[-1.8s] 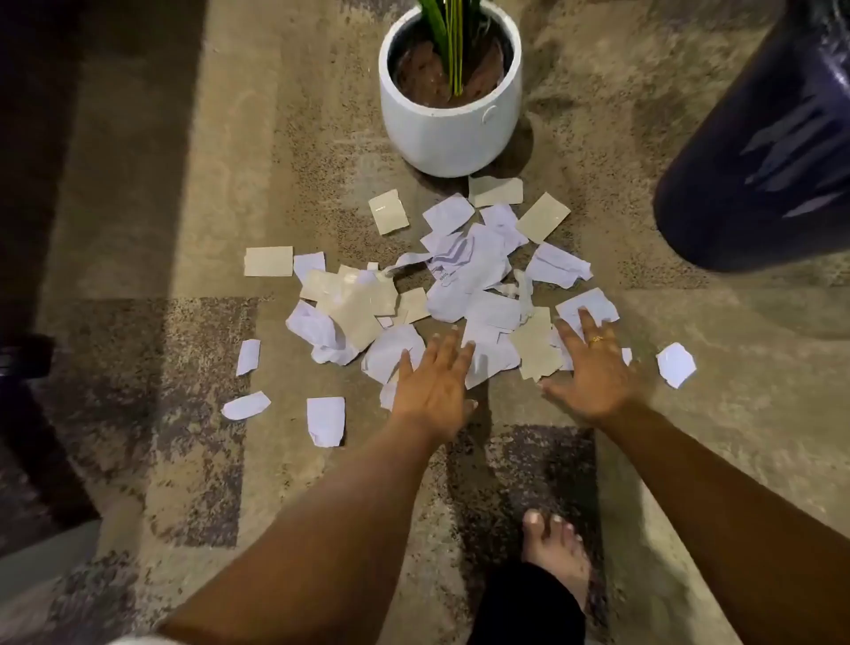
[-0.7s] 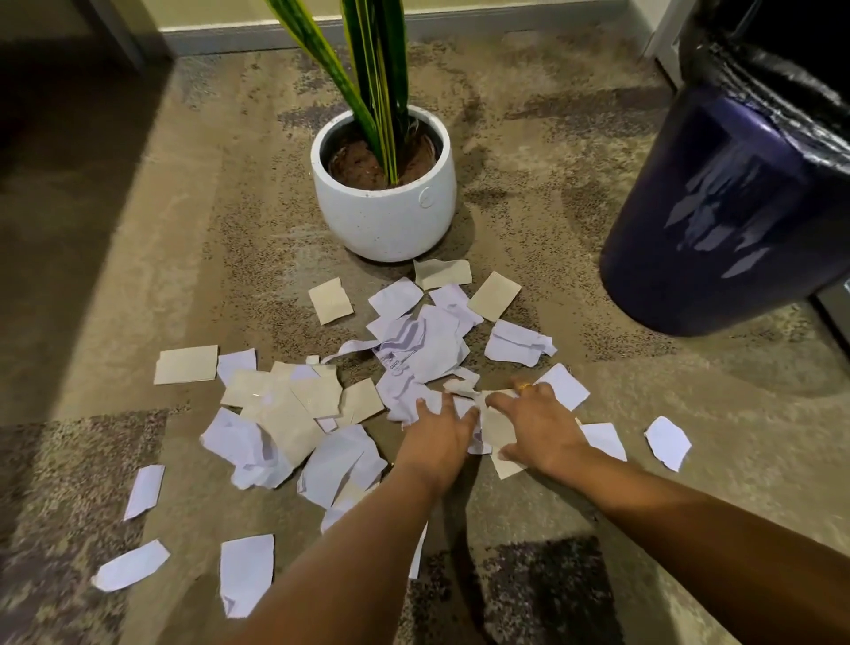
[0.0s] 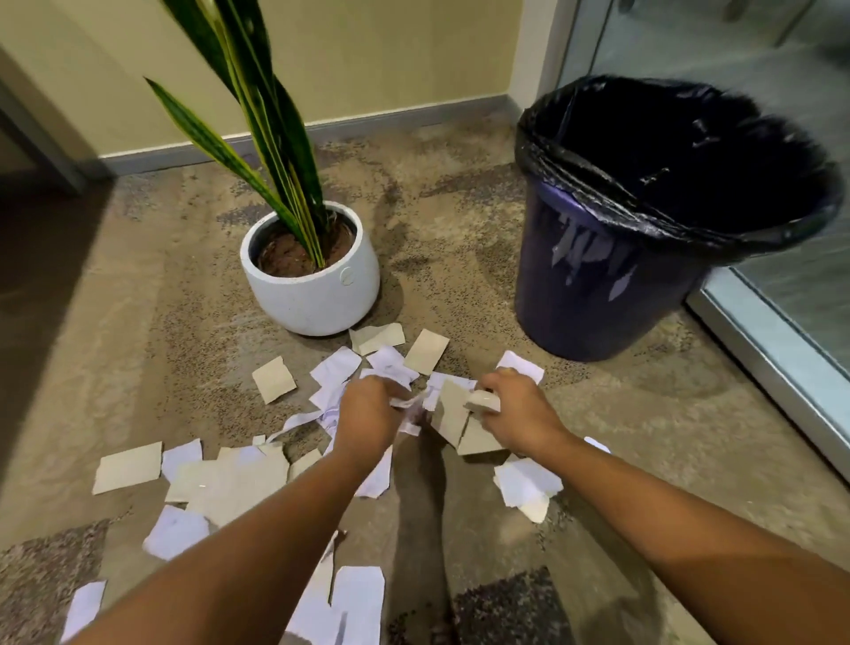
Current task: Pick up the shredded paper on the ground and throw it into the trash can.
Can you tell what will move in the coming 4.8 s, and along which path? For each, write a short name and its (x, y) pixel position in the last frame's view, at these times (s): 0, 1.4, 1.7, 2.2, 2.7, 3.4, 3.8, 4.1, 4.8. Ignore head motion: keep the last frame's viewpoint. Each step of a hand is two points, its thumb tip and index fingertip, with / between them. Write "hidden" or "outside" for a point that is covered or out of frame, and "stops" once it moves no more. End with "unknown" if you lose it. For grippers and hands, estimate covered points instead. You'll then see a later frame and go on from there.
bunch of white paper scraps: (405, 403) (607, 149) (618, 151) hidden hidden hidden hidden hidden hidden
bunch of white paper scraps: hidden (479, 514) (479, 514) (479, 514) (463, 520) (458, 497) (452, 496) (475, 481) outside
bunch of white and beige paper scraps: (527, 484) (527, 484) (527, 484) (527, 484) (527, 484) (495, 484) (499, 485) (534, 461) (777, 147)
left hand: (410, 399)/(408, 388) (639, 137)/(583, 132) (647, 137)/(618, 144) (602, 138)/(606, 124) (483, 499)/(447, 422) (447, 515)/(449, 467) (439, 504)/(443, 456) (451, 461)/(444, 450) (690, 6)/(681, 3)
right hand: (471, 405)/(471, 388) (727, 183)/(759, 132) (677, 240)/(668, 209) (591, 319)/(575, 312) (534, 487)/(572, 428) (492, 497)/(486, 453) (501, 486)/(493, 472) (530, 466)/(517, 437) (732, 157)/(774, 126)

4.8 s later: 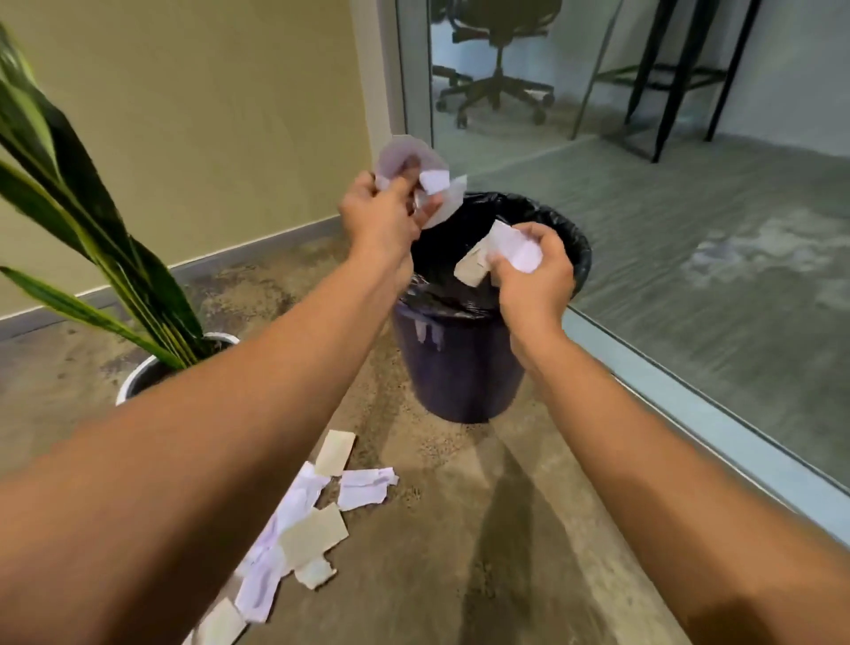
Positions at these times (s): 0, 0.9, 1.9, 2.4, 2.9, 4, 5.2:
beige paper scraps: (313, 536) (313, 536) (313, 536) (314, 537) (330, 455) hidden hidden
bunch of beige and white paper scraps: (335, 452) (335, 452) (337, 444) (356, 453) (388, 434) hidden hidden
left hand: (417, 174)/(404, 178) (342, 357)/(348, 348) (308, 579)/(314, 523) (308, 567)/(320, 535) (338, 464)/(330, 460) (430, 273)/(418, 270) (333, 576)/(278, 532)
right hand: (492, 255)/(510, 231) (385, 368)/(366, 368) (345, 474)/(314, 458) (374, 471)/(349, 467) (406, 422)/(379, 423) (495, 282)/(486, 264) (268, 527)/(296, 464)

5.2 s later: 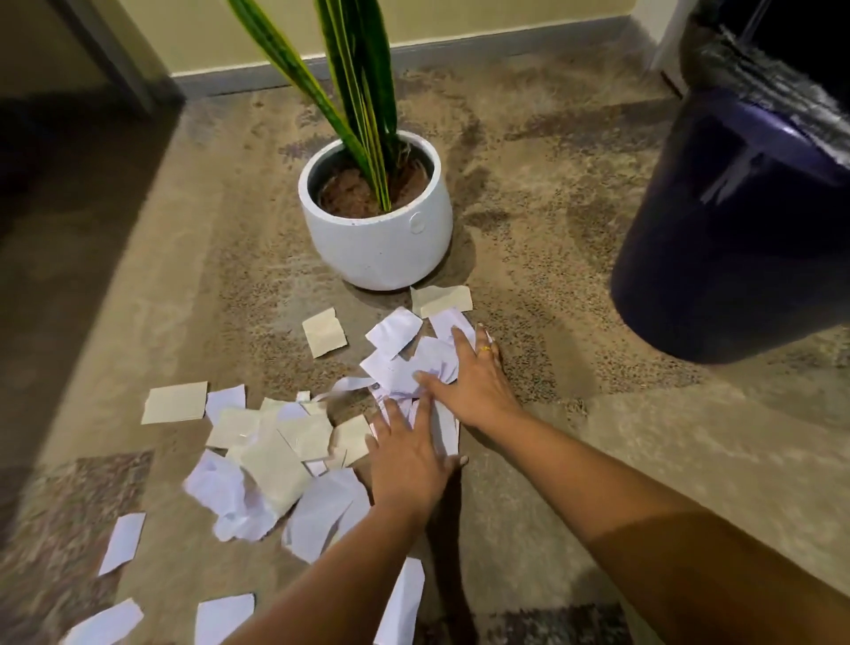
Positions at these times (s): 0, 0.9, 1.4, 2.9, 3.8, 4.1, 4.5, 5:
bunch of white paper scraps: (412, 415) (435, 424) (544, 335) hidden hidden hidden hidden hidden
bunch of white paper scraps: (446, 343) (487, 375) (584, 303) hidden hidden hidden hidden hidden
bunch of white paper scraps: hidden (456, 434) (456, 434) (456, 434) (434, 405) (427, 402) (437, 401) (479, 399)
white paper scrap: hidden hidden (517, 382) (517, 382) (499, 367) (494, 365) (481, 378) (525, 377)
left hand: (466, 449)/(421, 381) (449, 453)/(464, 433) (518, 314)/(525, 286) outside (492, 464)/(442, 371) (471, 446)/(439, 368) (426, 416)/(454, 369) (449, 386)/(452, 364)
right hand: (415, 373)/(454, 321) (512, 386)/(498, 385) (606, 321)/(597, 319) outside (488, 379)/(500, 328) (465, 406)/(473, 342) (481, 393)/(471, 366) (538, 377)/(525, 383)

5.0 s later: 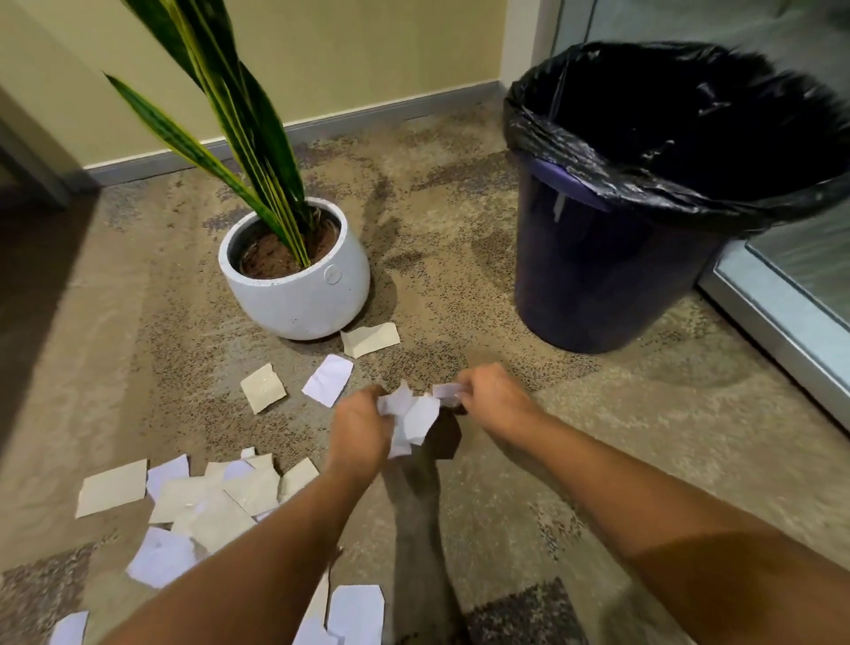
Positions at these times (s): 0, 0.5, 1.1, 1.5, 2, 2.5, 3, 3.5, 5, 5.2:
bunch of white paper scraps: (408, 418) (534, 151) hidden hidden hidden hidden hidden hidden hidden hidden
white paper scrap: (450, 392) (615, 173) hidden hidden hidden hidden hidden hidden hidden hidden
white paper scrap: (328, 380) hidden hidden hidden (335, 374) (337, 372) (335, 366) (344, 398) (606, 139) hidden
beige paper scrap: (371, 339) (371, 339) (371, 339) (371, 339) (371, 339) (362, 339) (369, 366) (377, 434) (763, 136) hidden
left hand: (384, 412)/(385, 392) (502, 159)/(499, 151) (642, 144)/(614, 117) (518, 213)/(527, 205) (344, 401)/(323, 376) (321, 388)/(324, 366) (318, 384)/(324, 380) (333, 408)/(337, 406) (615, 116)/(584, 83) (585, 144)/(573, 100)
right hand: (460, 390)/(451, 397) (612, 189)/(604, 171) (716, 174)/(714, 130) (559, 237)/(539, 226) (403, 376)/(403, 349) (368, 358)/(369, 320) (399, 363)/(367, 350) (389, 442)/(382, 424) (730, 172)/(766, 110) (704, 170)/(717, 119)

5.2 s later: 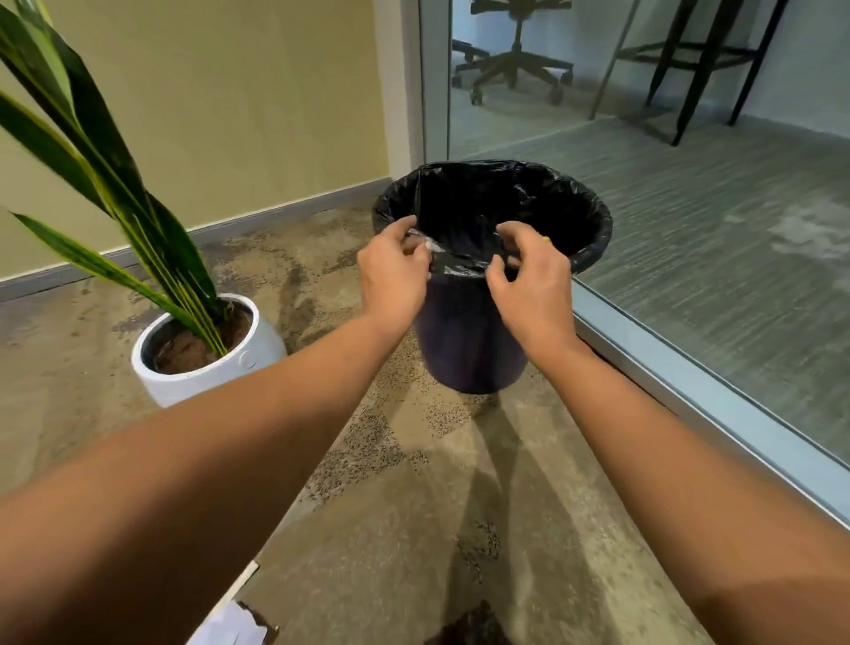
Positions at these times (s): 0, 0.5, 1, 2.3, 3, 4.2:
beige paper scraps: hidden (126, 620) (142, 623) (190, 585) (354, 282) hidden
bunch of beige and white paper scraps: hidden hidden (208, 586) (260, 545) (423, 274) hidden
left hand: (420, 243)/(409, 214) (283, 484)/(288, 458) (205, 634)/(152, 579) (213, 590)/(212, 550) (390, 292)/(363, 278) (405, 227)/(405, 204)
right hand: (495, 255)/(496, 222) (318, 464)/(310, 451) outside/(182, 566) (278, 549)/(268, 533) (433, 311)/(430, 279) (440, 275)/(432, 256)

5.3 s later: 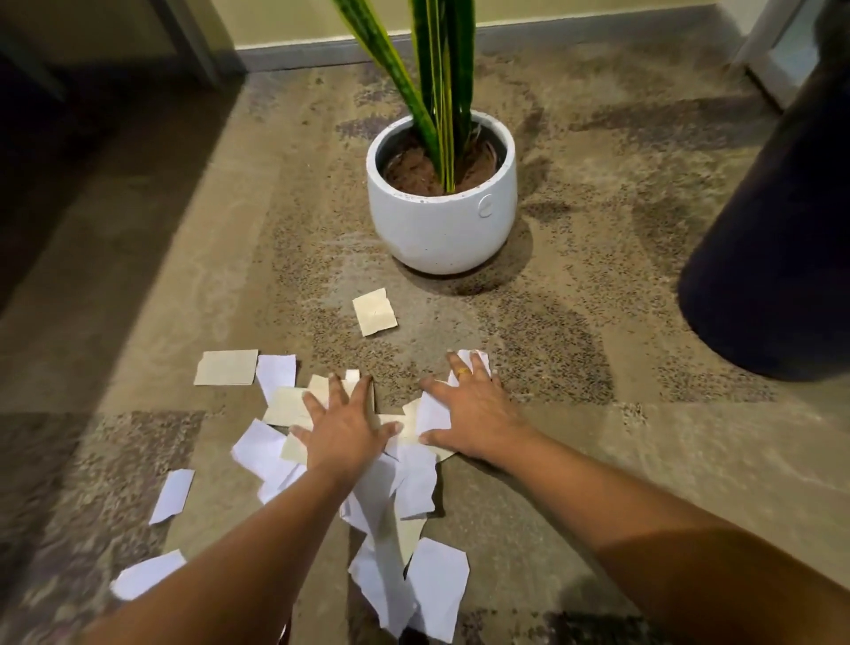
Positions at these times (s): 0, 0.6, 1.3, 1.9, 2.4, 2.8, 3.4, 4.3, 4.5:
bunch of beige and white paper scraps: (343, 396) (388, 399) (669, 176) outside hidden hidden hidden hidden hidden
bunch of beige and white paper scraps: (441, 403) (467, 433) outside hidden hidden hidden hidden hidden hidden
beige paper scraps: hidden hidden hidden hidden hidden hidden (340, 437) (408, 441) (459, 413)
bunch of beige and white paper scraps: hidden (415, 434) (415, 434) (415, 434) (415, 434) (415, 434) (411, 434) (470, 455) (515, 397)
left hand: (398, 419)/(363, 371) (376, 406)/(379, 402) (670, 147)/(654, 123) outside outside (501, 335)/(510, 319) (364, 460)/(336, 391) (421, 457)/(421, 410) (474, 425)/(468, 374)
right hand: (419, 433)/(418, 374) (488, 406)/(462, 399) outside outside outside (546, 363)/(536, 353) (392, 529)/(359, 436) (478, 466)/(482, 460) (528, 410)/(531, 404)

